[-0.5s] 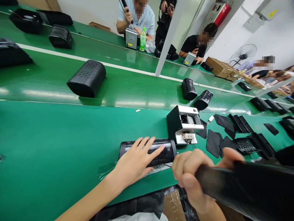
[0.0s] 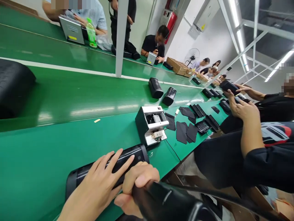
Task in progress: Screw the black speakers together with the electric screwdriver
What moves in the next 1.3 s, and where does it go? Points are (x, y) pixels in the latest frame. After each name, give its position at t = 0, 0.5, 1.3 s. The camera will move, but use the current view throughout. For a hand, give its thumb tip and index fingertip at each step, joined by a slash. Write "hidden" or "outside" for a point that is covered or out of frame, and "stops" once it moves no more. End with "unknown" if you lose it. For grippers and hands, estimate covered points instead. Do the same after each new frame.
black oval speaker: (109, 171) (111, 169) (116, 169)
left hand: (118, 179)/(135, 161) (120, 176)/(131, 157) (97, 196)/(81, 167)

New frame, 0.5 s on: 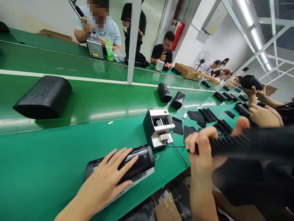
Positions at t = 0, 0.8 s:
left hand: (128, 174)/(138, 157) (108, 190)/(97, 161)

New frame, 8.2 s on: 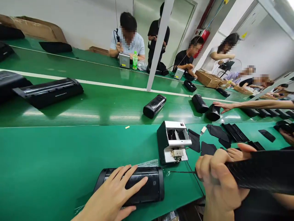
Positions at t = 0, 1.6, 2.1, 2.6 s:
black electric screwdriver: (253, 171) hidden hidden (244, 141)

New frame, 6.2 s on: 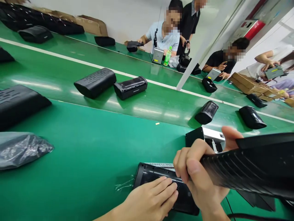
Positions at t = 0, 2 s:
black oval speaker: (165, 188) (162, 182)
left hand: (173, 210)/(177, 192) (169, 201)/(175, 187)

